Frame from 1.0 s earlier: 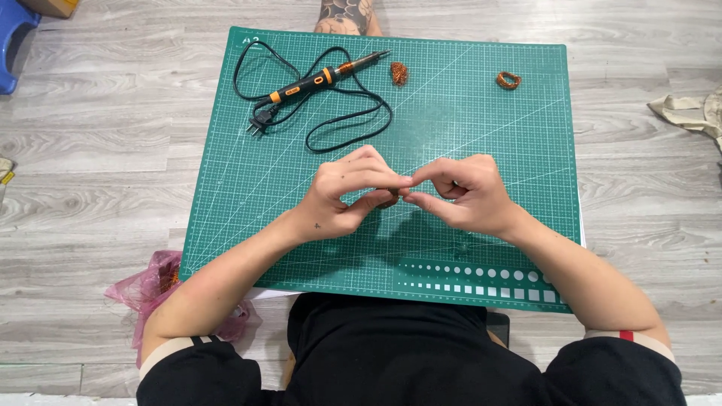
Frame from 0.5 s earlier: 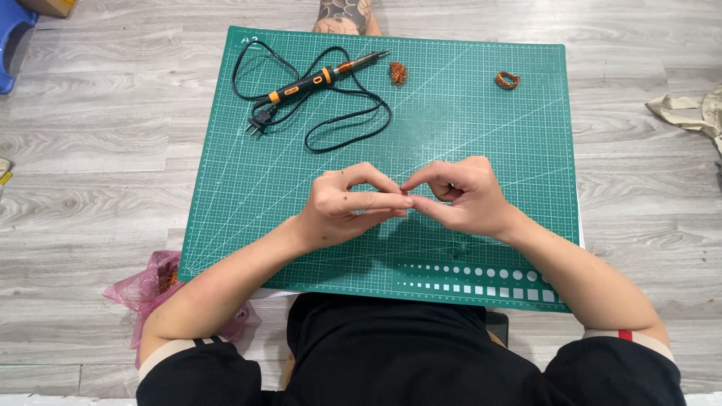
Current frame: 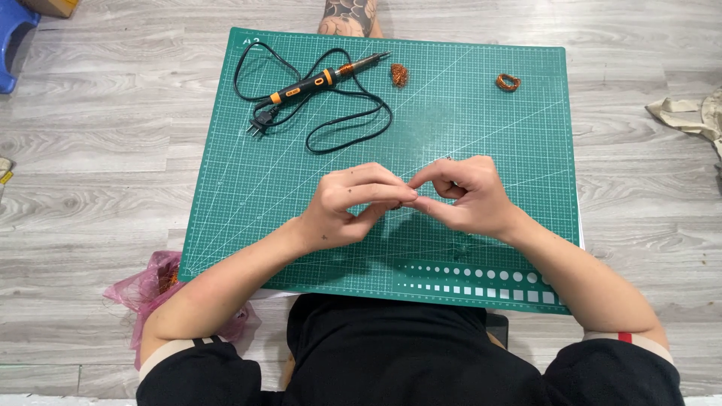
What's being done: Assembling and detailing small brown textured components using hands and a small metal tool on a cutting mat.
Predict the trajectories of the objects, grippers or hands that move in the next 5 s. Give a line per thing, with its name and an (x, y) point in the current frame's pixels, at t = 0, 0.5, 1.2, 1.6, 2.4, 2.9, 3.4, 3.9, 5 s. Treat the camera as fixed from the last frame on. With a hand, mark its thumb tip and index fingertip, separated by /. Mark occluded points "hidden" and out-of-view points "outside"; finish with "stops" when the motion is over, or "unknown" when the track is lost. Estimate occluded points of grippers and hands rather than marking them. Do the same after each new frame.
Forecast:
small motor rotor with copper windings: (396, 203) (394, 198) (399, 201) (389, 189) (392, 178) (392, 178) (399, 177) (405, 181) (390, 177)
left hand: (398, 195)/(413, 200) (397, 190)/(405, 195) (403, 205)/(405, 208) (398, 185)/(400, 169) (398, 175)/(402, 154) (402, 182)/(404, 162) (407, 183)/(410, 166) (417, 187)/(421, 174) (406, 186)/(396, 166)
right hand: (409, 198)/(409, 187) (410, 194)/(410, 188) (410, 196)/(413, 195) (410, 187)/(404, 186) (415, 172)/(408, 169) (419, 172)/(408, 169) (416, 174)/(413, 171) (429, 155)/(417, 158) (421, 205)/(413, 212)

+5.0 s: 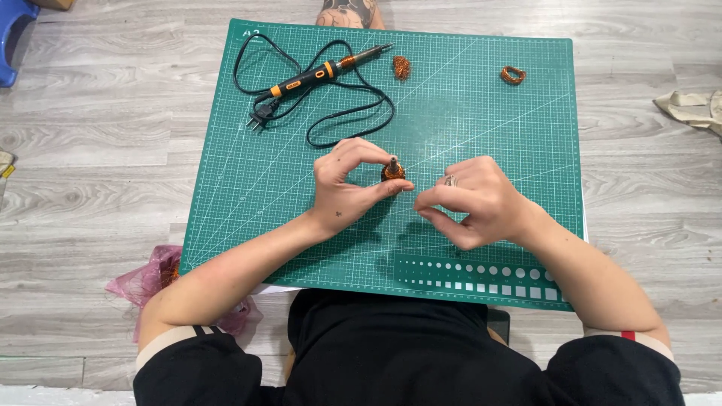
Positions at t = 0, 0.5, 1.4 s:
left hand: (408, 182)/(398, 161) (401, 164)/(390, 153) (403, 170)/(401, 158)
right hand: (423, 201)/(415, 208) (437, 167)/(418, 176) (463, 152)/(427, 158)

